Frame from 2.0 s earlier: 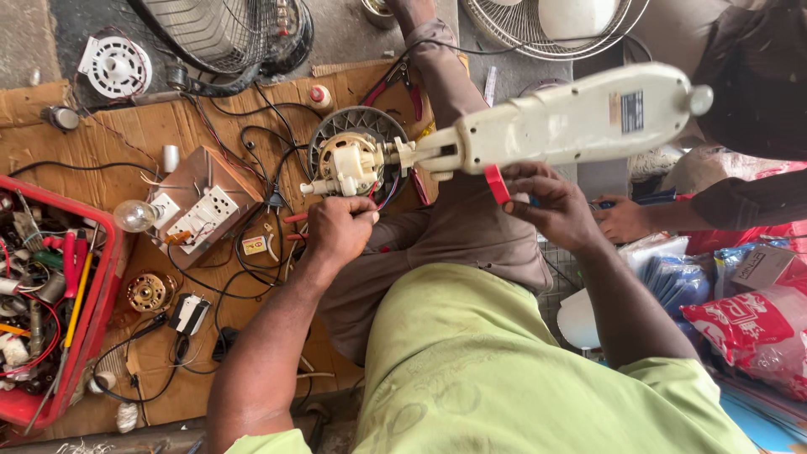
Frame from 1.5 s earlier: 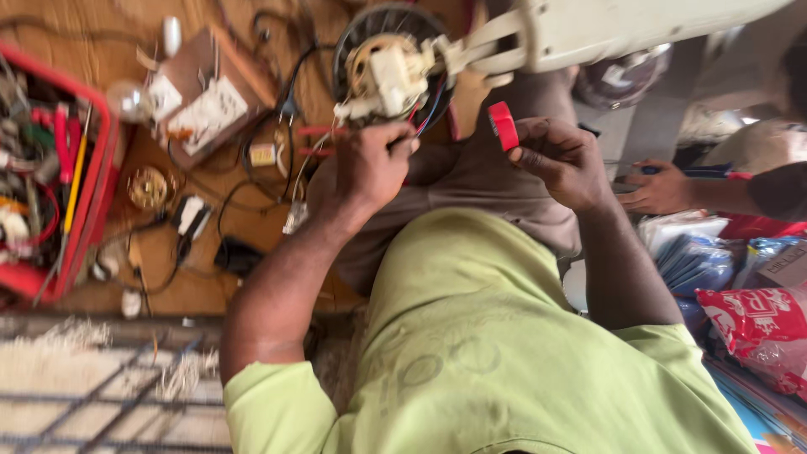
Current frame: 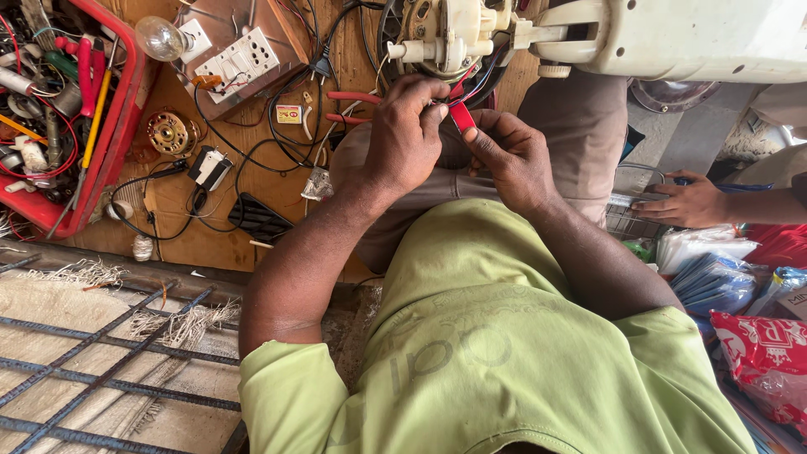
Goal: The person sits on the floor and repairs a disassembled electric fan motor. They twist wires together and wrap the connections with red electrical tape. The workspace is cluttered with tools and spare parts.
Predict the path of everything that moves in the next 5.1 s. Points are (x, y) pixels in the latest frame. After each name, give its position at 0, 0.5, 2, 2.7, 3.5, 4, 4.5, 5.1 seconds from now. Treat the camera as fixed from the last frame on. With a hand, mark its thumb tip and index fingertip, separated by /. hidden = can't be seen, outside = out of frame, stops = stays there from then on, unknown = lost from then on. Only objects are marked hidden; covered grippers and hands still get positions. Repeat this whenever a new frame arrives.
red electrical tape roll: (462, 117) (456, 125) (474, 105) (484, 109) (469, 102) (468, 104) (473, 102) (476, 114)
bundle of coloured motor wires: (464, 91) (463, 91) (453, 115) (463, 113) (490, 81) (491, 79) (494, 76) (478, 91)
left hand: (441, 107)/(444, 92) (436, 109)/(440, 103) (460, 132)/(453, 123) (463, 132)/(461, 117) (456, 120)/(453, 115) (452, 118)/(447, 121) (456, 113)/(451, 120) (454, 118)/(453, 103)
right hand: (469, 133)/(463, 124) (466, 143)/(460, 127) (499, 100)/(488, 91) (485, 101)/(492, 94) (489, 116)/(482, 104) (473, 142)/(479, 114) (465, 135)/(470, 113) (469, 144)/(475, 129)

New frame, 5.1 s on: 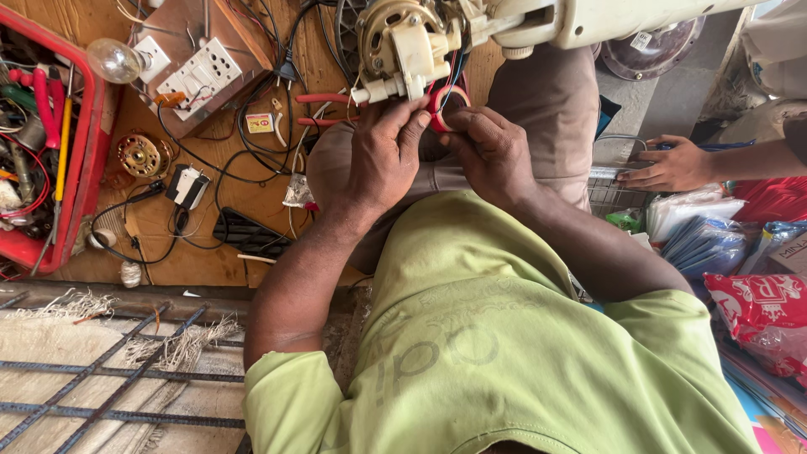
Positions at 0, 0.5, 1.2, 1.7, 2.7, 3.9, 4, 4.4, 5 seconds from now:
red electrical tape roll: (448, 108) (443, 131) (446, 137) (457, 119) (446, 104) (433, 93) (432, 94) (426, 94) (423, 102)
cream fan body with exposed motor: (580, 20) (580, 20) (580, 20) (580, 20) (581, 23) (597, 85) stops
left hand: (425, 115)/(423, 100) (427, 125)/(428, 111) (430, 120)/(430, 116) (420, 134)/(434, 113) (427, 128)/(431, 123) (407, 110)/(401, 113) (408, 111)/(405, 111) (407, 113)/(405, 110) (416, 118)/(416, 112)
right hand: (444, 139)/(448, 124) (444, 150)/(448, 137) (453, 158)/(455, 146) (515, 121)/(500, 94) (515, 61)/(503, 63) (450, 106)/(440, 99) (454, 95)/(434, 93) (441, 89)/(436, 74) (428, 102)/(435, 94)

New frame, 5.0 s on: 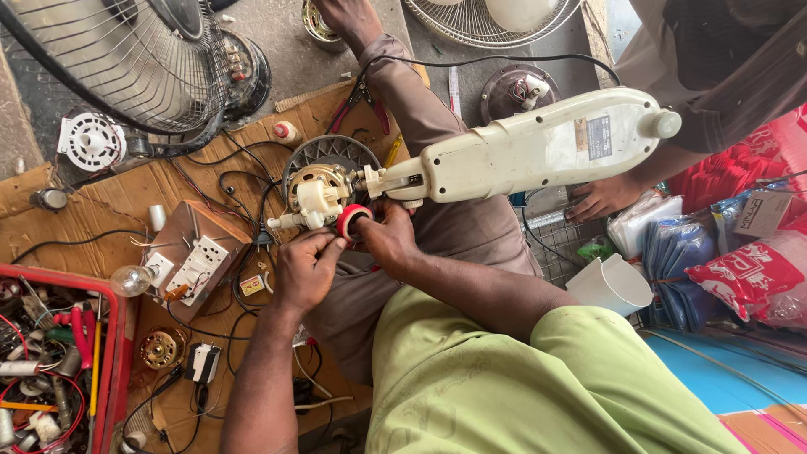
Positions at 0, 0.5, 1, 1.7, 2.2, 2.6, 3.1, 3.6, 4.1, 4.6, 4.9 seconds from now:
red electrical tape roll: (354, 223) (360, 224) (361, 238) (370, 241) (365, 246) (363, 251) (355, 240) (355, 231) (362, 231) stops
bundle of coloured motor wires: hidden hidden (362, 216) (355, 224) (355, 222) (356, 219) (346, 227) hidden hidden hidden hidden
left hand: (342, 240)/(343, 236) (346, 239)/(344, 236) (342, 234)/(342, 239) (350, 247)/(345, 237) (345, 241)/(345, 243) (341, 239)/(342, 236) (341, 248)/(346, 239) (354, 254)/(348, 245) (353, 248)/(352, 252) (344, 237)/(349, 245) (347, 237)/(349, 245)
right hand: (357, 223)/(362, 215) (362, 225)/(361, 217) (373, 242)/(370, 238) (374, 263)/(373, 253) (372, 265)/(369, 251) (373, 265)/(372, 253) (392, 214)/(381, 211) (384, 223)/(375, 219) (372, 227)/(368, 223) (378, 233)/(371, 222) (374, 235)/(372, 222)

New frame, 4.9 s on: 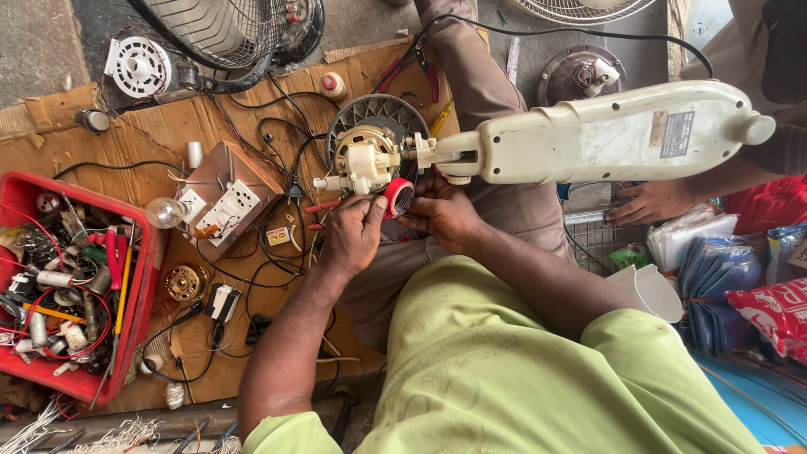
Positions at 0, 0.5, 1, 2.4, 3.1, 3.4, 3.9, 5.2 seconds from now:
red electrical tape roll: (397, 198) (400, 199) (407, 221) (394, 223) (391, 188) (397, 191) (394, 194) (397, 225)
left hand: (384, 200)/(383, 209) (386, 199)/(383, 207) (394, 219)/(395, 205) (377, 210)/(382, 203) (386, 208)/(388, 202) (386, 204)/(380, 209) (385, 203)/(377, 214) (387, 213)/(387, 205)
right hand: (409, 202)/(409, 189) (408, 205)/(406, 191) (413, 221)/(407, 213) (425, 230)/(407, 205) (417, 197)/(409, 185) (413, 192)/(405, 182) (409, 190)/(413, 189) (408, 239)/(413, 232)

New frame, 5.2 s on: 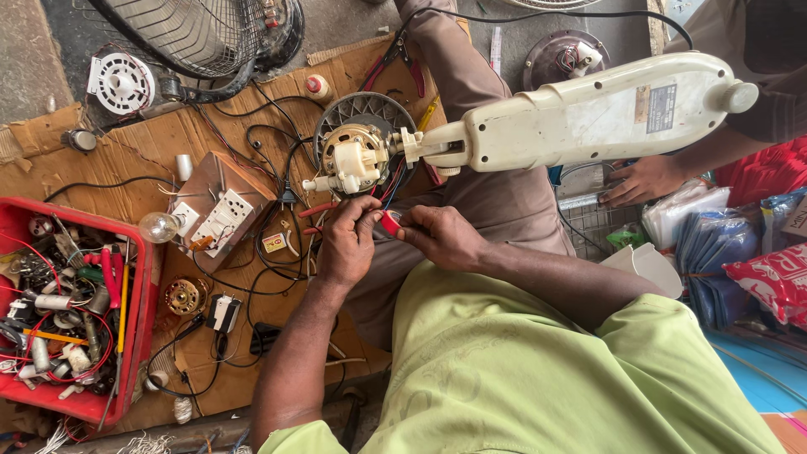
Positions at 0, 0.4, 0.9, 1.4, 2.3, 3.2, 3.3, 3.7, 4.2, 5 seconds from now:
red electrical tape roll: (390, 224) (391, 205) (404, 229) (393, 231) (392, 195) (401, 218) (401, 217) (392, 194) (403, 187) (398, 208)
left hand: (378, 213)/(377, 204) (373, 217)/(378, 204) (386, 216)/(385, 210) (376, 227)/(382, 211) (385, 212)/(381, 214) (381, 215)/(381, 206) (380, 216)/(382, 206) (389, 216)/(384, 210) (400, 208)/(390, 212) (385, 199)/(376, 206)
right hand: (402, 237)/(406, 230) (423, 193)/(418, 180) (404, 196)/(397, 192) (401, 199)/(403, 182) (410, 197)/(403, 183) (408, 235)/(413, 222) (410, 225)/(407, 220) (434, 200)/(422, 171) (416, 193)/(404, 192) (402, 231)/(405, 218)

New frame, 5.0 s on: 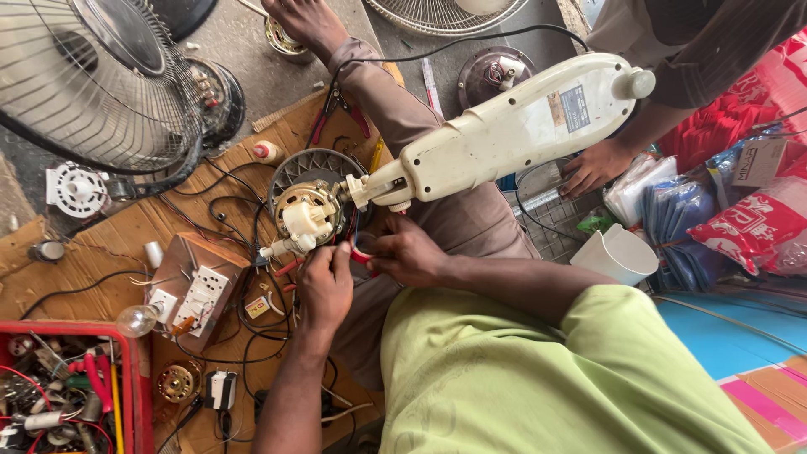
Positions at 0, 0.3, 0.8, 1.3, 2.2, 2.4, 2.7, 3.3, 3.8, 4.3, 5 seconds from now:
red electrical tape roll: (362, 247) (367, 256) (344, 233) (347, 233) (370, 243) (353, 231) (359, 227) (367, 248) (376, 255) (364, 253) (359, 247)
left hand: (346, 242)/(341, 251) (348, 254)/(347, 245) (356, 253)/(351, 251) (343, 240)/(348, 258) (356, 263)/(357, 251) (362, 250)/(356, 256) (359, 245)/(356, 258) (345, 255)/(347, 246) (364, 251)/(364, 243) (356, 249)/(355, 245) (349, 244)/(351, 239)
right hand: (371, 268)/(371, 255) (374, 268)/(376, 258) (378, 232)/(358, 230) (375, 247)/(362, 227) (380, 233)/(364, 237) (379, 249)/(356, 231) (373, 229)/(365, 230) (375, 257)/(373, 251) (381, 270)/(375, 259) (360, 261)/(360, 251) (356, 257)/(362, 246)

